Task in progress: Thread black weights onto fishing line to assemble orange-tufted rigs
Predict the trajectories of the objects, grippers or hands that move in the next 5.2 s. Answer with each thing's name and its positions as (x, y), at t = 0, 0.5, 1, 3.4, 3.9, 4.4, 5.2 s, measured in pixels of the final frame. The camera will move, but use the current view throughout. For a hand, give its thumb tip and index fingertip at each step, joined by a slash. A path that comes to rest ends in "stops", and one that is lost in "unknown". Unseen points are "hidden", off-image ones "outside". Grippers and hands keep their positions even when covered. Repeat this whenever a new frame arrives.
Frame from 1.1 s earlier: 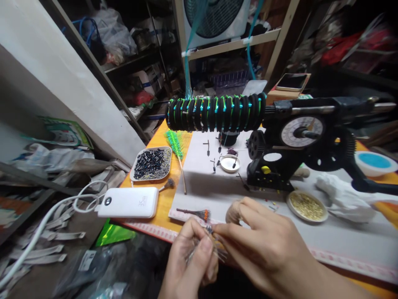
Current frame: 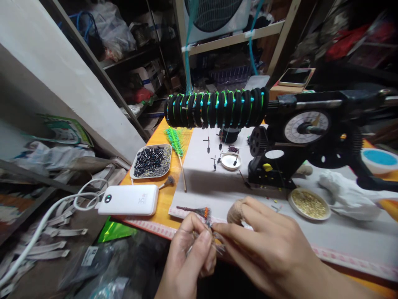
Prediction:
silver-white rig bundle: (204, 235) (199, 240) (150, 204) (170, 207) stops
left hand: (206, 228)/(203, 246) (209, 231)/(206, 247) (158, 198)/(158, 203) (120, 190)/(125, 190) (161, 172)/(156, 174) (160, 174)/(153, 177) (216, 269)/(219, 269)
right hand: (224, 230)/(215, 233) (225, 235)/(216, 243) (232, 222)/(239, 242) unknown

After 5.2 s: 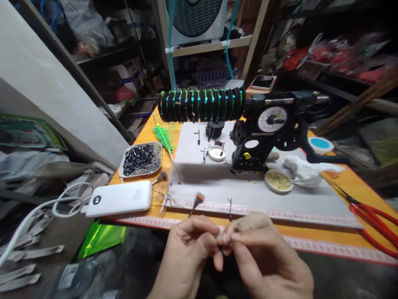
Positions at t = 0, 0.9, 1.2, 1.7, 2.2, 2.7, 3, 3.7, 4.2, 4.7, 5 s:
black weight with T-shaped stem: (230, 210) (230, 210) (230, 210) (230, 210) (230, 210) (230, 210) (230, 210) (230, 210) (230, 210) (225, 213) (233, 223)
small black weight: (222, 239) (217, 241) (216, 246) hidden hidden hidden hidden hidden hidden (244, 258) (242, 255)
small brass sleeve: hidden hidden hidden hidden hidden (269, 217) (241, 242) (234, 252) hidden hidden hidden
left hand: (216, 234)/(218, 235) (203, 236)/(209, 238) (211, 248)/(214, 243) unknown
right hand: (231, 242)/(230, 243) (226, 249)/(221, 251) (222, 249)/(218, 253) (240, 232)/(235, 236) (281, 178)/(272, 183) (269, 211)/(260, 220) (241, 237)/(238, 241) (237, 255)/(238, 253) (243, 260)/(238, 269) (269, 271)/(265, 285) (246, 252)/(248, 248)

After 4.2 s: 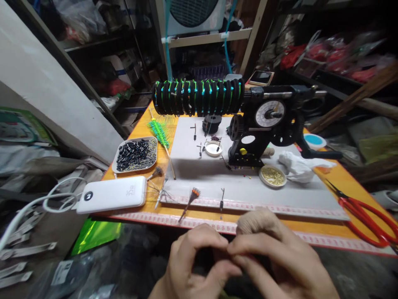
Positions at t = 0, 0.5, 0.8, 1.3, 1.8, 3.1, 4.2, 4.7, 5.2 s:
black weight with T-shaped stem: (222, 201) (219, 208) (227, 218) (224, 218) (235, 221) hidden hidden hidden hidden
small black weight: hidden (238, 251) (236, 249) (234, 248) hidden (263, 231) (266, 240) (270, 240) hidden
left hand: (236, 271)/(227, 251) (224, 248)/(233, 251) (230, 243)/(234, 250) (236, 257)/(229, 246) (240, 267)/(245, 258) (260, 234)/(269, 226) (251, 208)/(250, 212) (249, 209)/(276, 196) (272, 232)/(267, 244)
right hand: (237, 253)/(232, 262) (262, 263)/(259, 277) (240, 245)/(242, 241) (237, 244)/(247, 245) (233, 243)/(244, 249) (284, 233)/(288, 241) (297, 270)/(294, 255) (306, 270)/(299, 258) (311, 276)/(304, 261)

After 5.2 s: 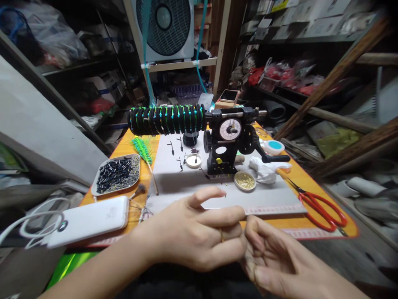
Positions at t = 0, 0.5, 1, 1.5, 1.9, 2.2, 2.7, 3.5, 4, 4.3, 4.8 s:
left hand: (232, 233)/(234, 245) (221, 214)/(219, 222) (217, 214)/(218, 216) (208, 199)/(210, 208) (202, 207)/(221, 211) (223, 232)/(223, 234) (212, 235)/(222, 231) (196, 223)/(210, 225) (223, 244)/(229, 248) (213, 246)/(222, 226) (212, 234)/(226, 236)
right hand: (260, 265)/(264, 255) (257, 267)/(265, 256) (240, 239)/(247, 237) (239, 248)/(262, 259) (235, 241)/(247, 247) (240, 242)/(254, 248) (248, 258)/(257, 254) (237, 246)/(248, 249) (226, 241)/(233, 246) (232, 241)/(233, 248) (243, 242)/(236, 250)

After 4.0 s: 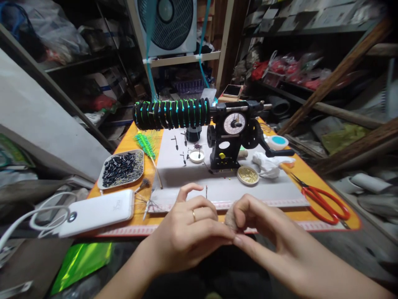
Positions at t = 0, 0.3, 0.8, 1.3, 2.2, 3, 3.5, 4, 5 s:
left hand: (227, 234)/(233, 236) (218, 235)/(227, 216) (216, 224)/(231, 225) (223, 229)/(225, 236) (215, 214)/(219, 224) (208, 215)/(216, 224) (222, 216)/(231, 214) (205, 214)/(213, 222) (210, 212)/(215, 218)
right hand: (231, 230)/(237, 235) (236, 231)/(238, 236) (247, 231)/(241, 238) (242, 233)/(237, 238) (272, 213)/(257, 216) (238, 221)/(230, 224) (234, 216)/(238, 232) (232, 216)/(226, 221) (227, 218)/(223, 222)

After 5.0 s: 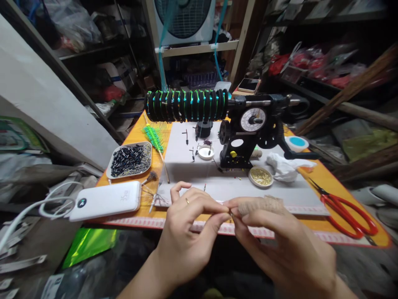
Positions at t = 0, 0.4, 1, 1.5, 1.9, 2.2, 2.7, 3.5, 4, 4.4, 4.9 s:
left hand: (220, 212)/(227, 220) (210, 201)/(214, 209) (212, 205)/(218, 215) (219, 210)/(223, 217) (214, 207)/(216, 212) (213, 209)/(217, 216) (206, 208)/(212, 214) (214, 211)/(213, 214) (207, 212)/(208, 218) (214, 214)/(222, 223) (219, 223)/(223, 226)
right hand: (239, 221)/(237, 226) (245, 223)/(241, 230) (240, 222)/(239, 229) (242, 218)/(248, 216) (231, 212)/(224, 214) (233, 218)/(226, 227) (227, 210)/(219, 213) (236, 216)/(221, 213) (233, 210)/(230, 213) (233, 219)/(227, 221) (232, 220)/(229, 225)

